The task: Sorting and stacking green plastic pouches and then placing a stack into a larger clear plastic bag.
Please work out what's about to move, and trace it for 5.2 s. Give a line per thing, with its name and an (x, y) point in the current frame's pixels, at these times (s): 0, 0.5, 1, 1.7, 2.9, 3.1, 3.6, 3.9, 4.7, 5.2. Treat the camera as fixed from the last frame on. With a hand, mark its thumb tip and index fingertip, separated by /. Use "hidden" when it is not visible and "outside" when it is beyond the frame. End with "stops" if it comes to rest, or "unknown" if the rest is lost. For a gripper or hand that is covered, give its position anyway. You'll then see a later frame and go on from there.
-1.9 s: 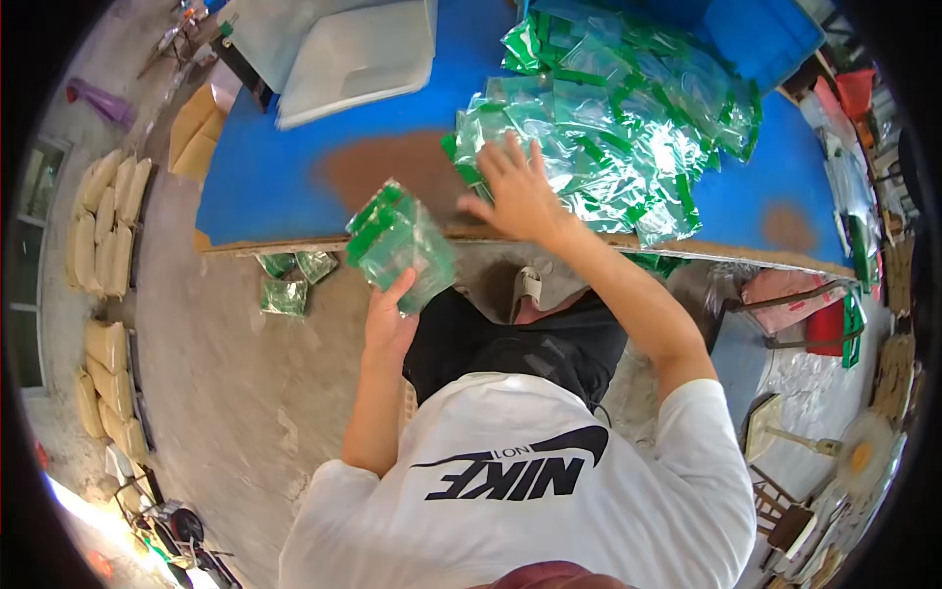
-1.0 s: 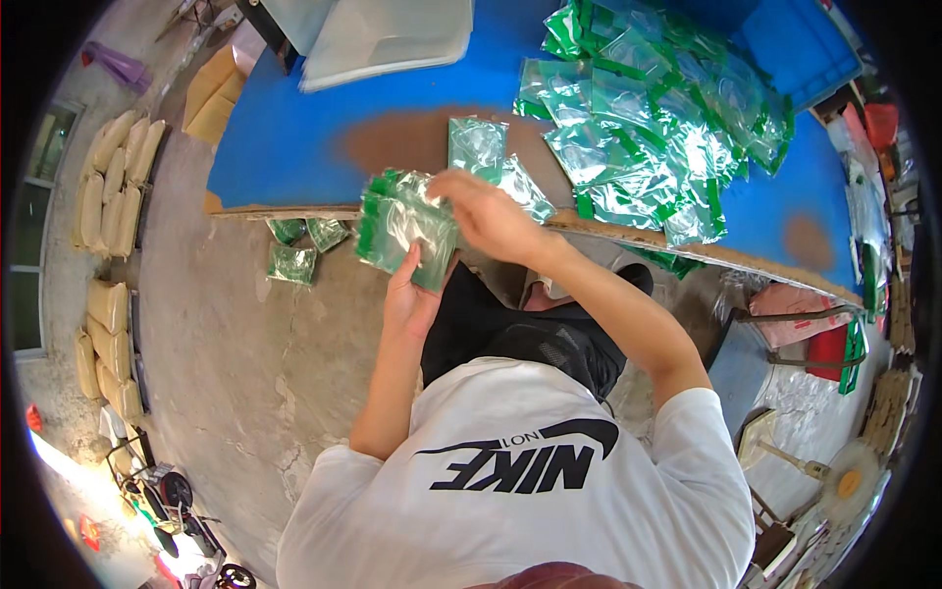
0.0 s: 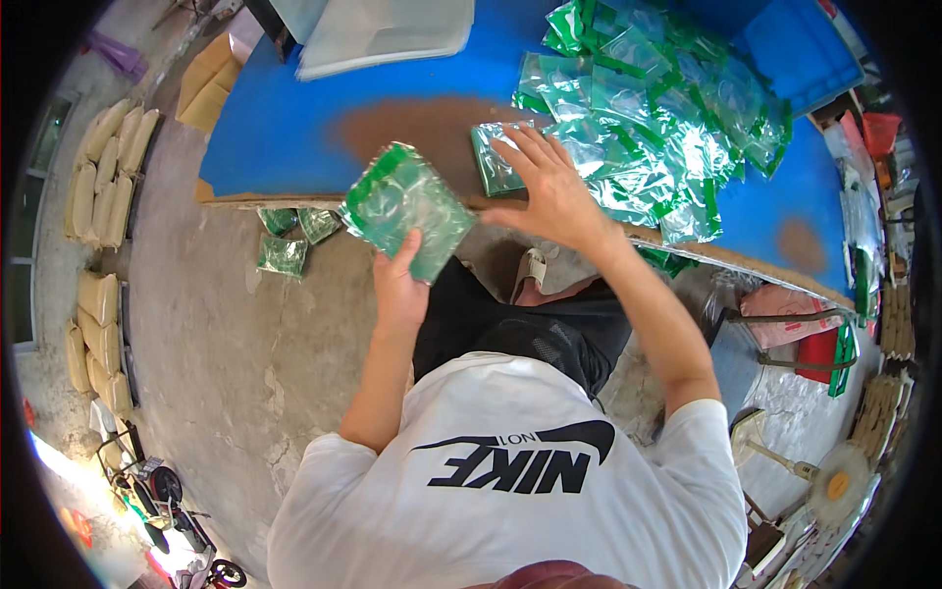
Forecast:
stack of green-edged plastic pouches: (408, 211) (431, 201) (419, 218) (427, 212) (414, 213) (425, 216) (440, 219) (449, 216) (379, 214) (400, 224)
left hand: (413, 231)/(406, 212) (412, 220)/(438, 209) (430, 245)/(431, 222) (421, 247)/(425, 226) (408, 250)/(410, 225) (411, 258)/(418, 229) (431, 258)/(443, 228) (430, 257)/(443, 226) (386, 253)/(393, 223) (398, 268)/(405, 232)
right hand: (500, 191)/(501, 142) (452, 253)/(453, 219) (496, 223)/(503, 191) (520, 146)/(541, 117) (493, 231)/(497, 199) (545, 213)/(559, 184) (565, 186)/(588, 163) (587, 174)/(614, 162) (449, 208)/(440, 188) (469, 193)/(471, 179)

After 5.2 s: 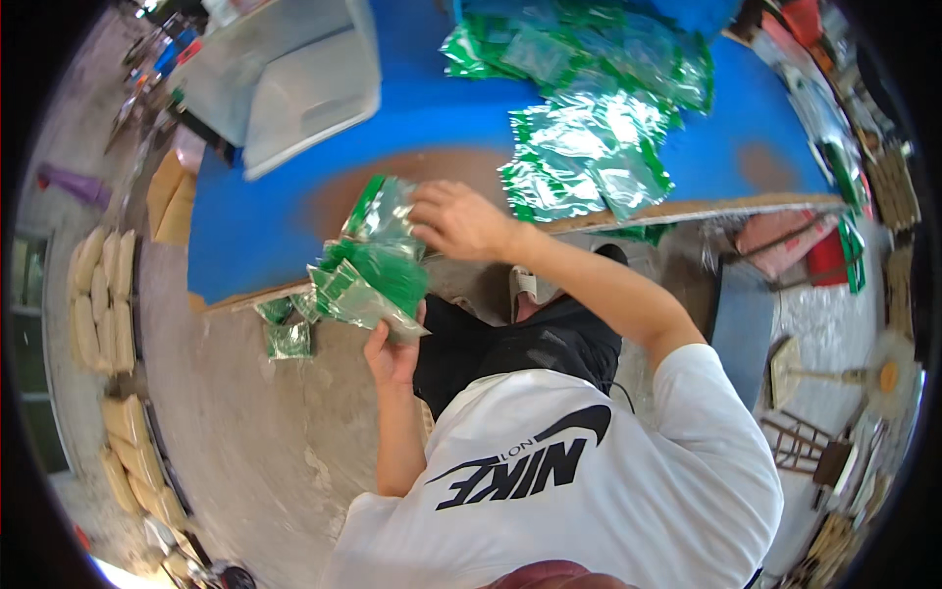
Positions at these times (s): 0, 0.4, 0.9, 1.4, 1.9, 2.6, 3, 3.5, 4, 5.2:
stack of green-edged plastic pouches: (369, 286) (392, 278) (422, 263) (413, 257) (405, 275) (391, 268) (393, 270) (357, 305) (428, 261) (420, 259)
left hand: (379, 325)/(378, 290) (385, 317)/(393, 297) (419, 298)/(419, 276) (415, 300)/(418, 272) (411, 320)/(415, 288) (390, 313)/(396, 280) (391, 314)/(393, 281) (361, 353)/(365, 318) (390, 278)/(431, 255) (416, 300)/(418, 266)
right hand: (416, 239)/(415, 225) (558, 183)/(581, 129) (477, 131)/(516, 94) (486, 234)/(469, 222) (455, 224)/(463, 186) (465, 125)/(488, 110) (465, 237)/(448, 241) (409, 250)/(406, 224) (494, 278)/(446, 275) (483, 176)/(485, 151)

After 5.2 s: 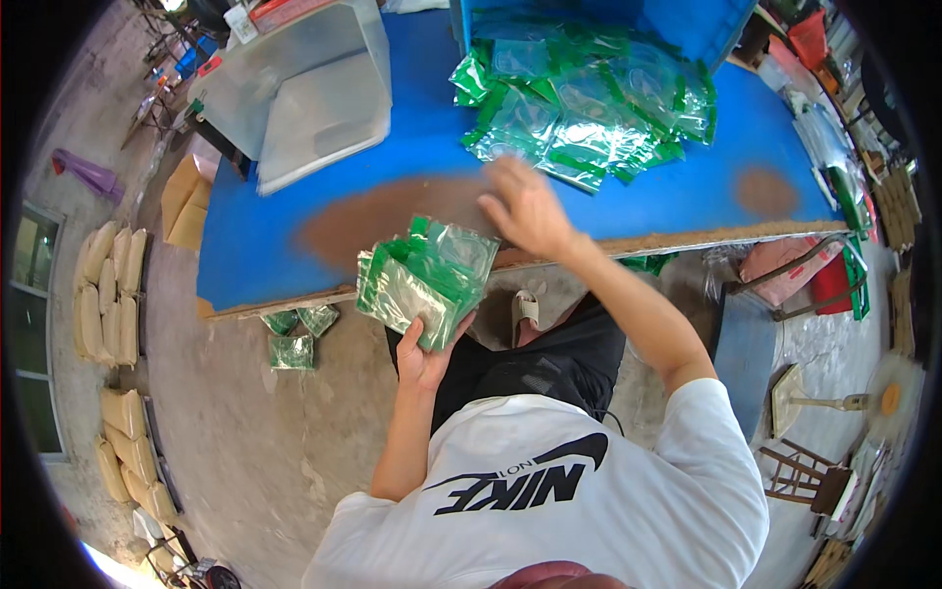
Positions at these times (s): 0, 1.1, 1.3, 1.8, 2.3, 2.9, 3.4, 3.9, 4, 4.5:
stack of green-edged plastic pouches: (425, 281) (409, 287) (390, 285) (422, 202) (426, 191) (441, 182) (445, 199) (439, 220) (452, 233) (466, 237)
left hand: (419, 321)/(423, 287) (402, 330)/(414, 291) (409, 319)/(400, 283) (443, 245)/(402, 183) (439, 226)/(378, 166) (446, 227)/(419, 185) (459, 244)/(391, 176) (457, 250)/(425, 203) (461, 265)/(431, 205) (396, 215)/(405, 190)
right hand: (490, 205)/(493, 180) (456, 258)/(454, 238) (434, 274)/(441, 203) (440, 246)/(455, 175) (437, 234)/(457, 171) (455, 202)/(464, 165) (459, 215)/(464, 168) (448, 267)/(406, 169) (460, 267)/(433, 179) (443, 254)/(448, 204)

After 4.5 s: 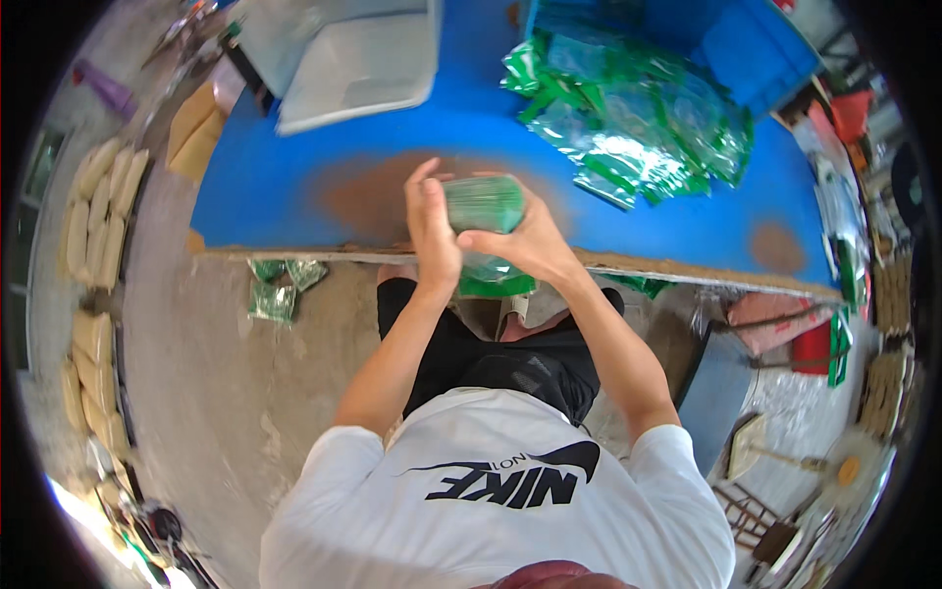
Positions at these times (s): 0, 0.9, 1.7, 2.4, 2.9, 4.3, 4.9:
stack of green-edged plastic pouches: (487, 224) (579, 212) (561, 210) (548, 206) (512, 208) (501, 294) (503, 228)
large clear plastic bag: hidden (348, 85) (340, 61) (385, 136) (510, 190) (546, 262) (526, 256)
left hand: (420, 186)/(431, 162) (362, 94)/(358, 107) (367, 44)/(359, 46) (372, 74)/(362, 78) (479, 164)/(472, 170) (616, 208)/(615, 206) (420, 198)/(421, 186)
right hand: (462, 236)/(473, 186) (618, 186)/(588, 177) (600, 192)/(574, 189) (536, 196)/(529, 180) (491, 180)/(471, 187) (464, 260)/(459, 225) (496, 194)/(481, 206)

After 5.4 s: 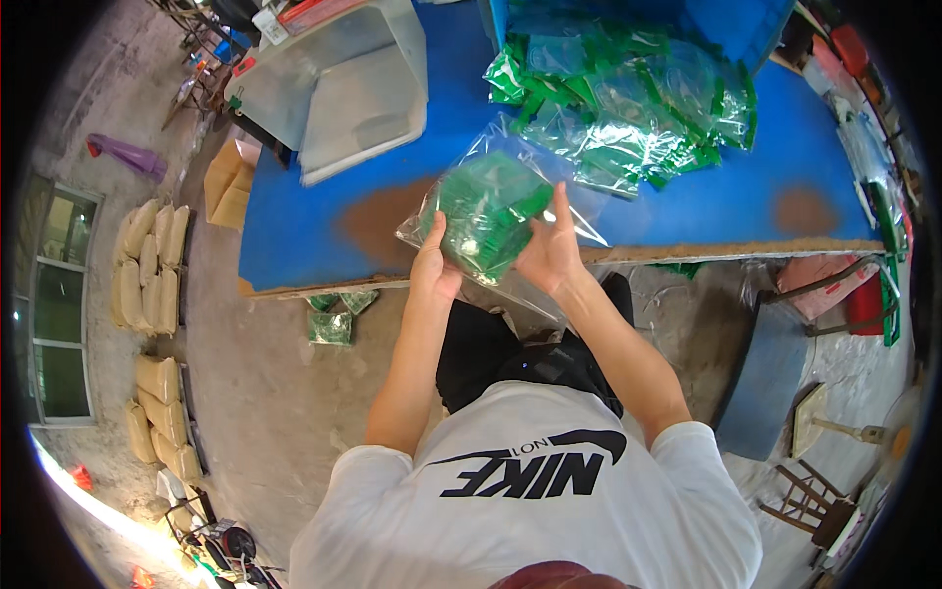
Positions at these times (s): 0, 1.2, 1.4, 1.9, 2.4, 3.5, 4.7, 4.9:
stack of green-edged plastic pouches: (487, 214) (458, 213) (392, 219) (358, 218) stops
large clear plastic bag: (497, 221) (475, 250) (410, 259) (364, 254) stops
stack of green-edged plastic pouches: hidden hidden (521, 150) (468, 261) (475, 269) (501, 260) (485, 278) (474, 297)
left hand: (435, 210)/(449, 208) (479, 224)/(469, 189) (407, 237)/(405, 204) (488, 286)/(500, 289) (481, 297)/(479, 283) (508, 280)/(508, 269) (493, 304)/(487, 279) (482, 328)/(480, 301)
right hand: (561, 181)/(503, 190) (556, 125)/(573, 105) (524, 181)/(544, 142) (492, 276)/(494, 249) (533, 269)/(528, 254) (561, 218)/(580, 194) (505, 206)/(528, 167) (512, 275)/(501, 243)

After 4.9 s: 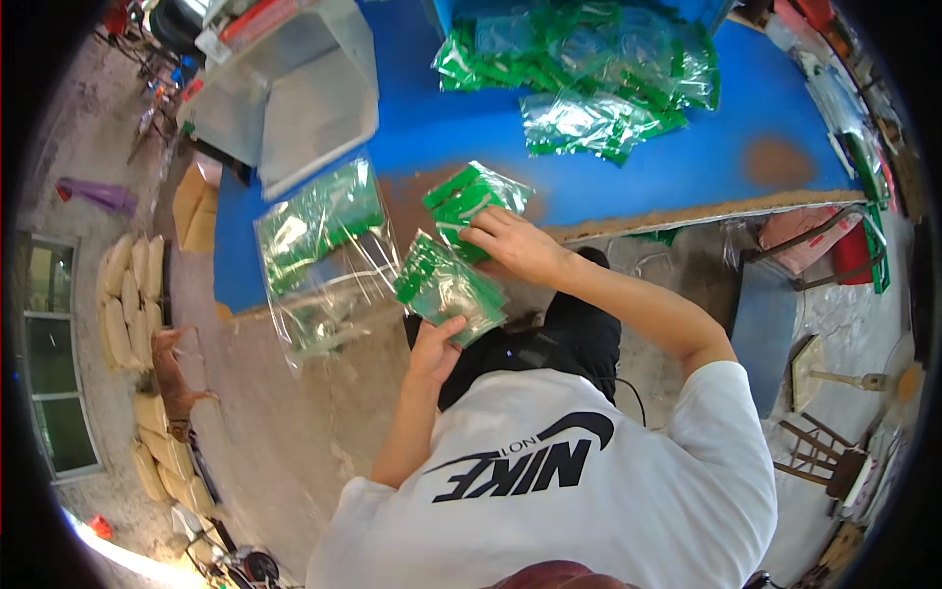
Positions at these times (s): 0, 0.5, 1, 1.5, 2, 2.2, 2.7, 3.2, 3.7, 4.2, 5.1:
stack of green-edged plastic pouches: (449, 289) (460, 276) (453, 269) (467, 263) (447, 269) (443, 269) (429, 277) (462, 258) (448, 188) (439, 173) (479, 180)
green-edged plastic pouch: hidden hidden hidden hidden (599, 127) (599, 127) (599, 127) (561, 136) (498, 188) (599, 103) hidden
left hand: (461, 319)/(456, 292) (471, 308)/(466, 281) (460, 289)/(463, 271) (475, 281)/(478, 265) (460, 285)/(466, 268) (458, 288)/(460, 272) (449, 298)/(449, 272) (468, 296)/(471, 263) (465, 238)/(452, 203) (448, 206)/(448, 183) (493, 198)/(466, 159)
right hand: (484, 262)/(469, 230) (489, 222)/(490, 208) (487, 211)/(485, 210) (539, 148)/(561, 126) (531, 229)/(512, 223) (503, 234)/(486, 237) (474, 201)/(482, 220) (573, 129)/(585, 132) (511, 186)/(508, 173) (606, 125)/(599, 139) (500, 207)/(511, 161)

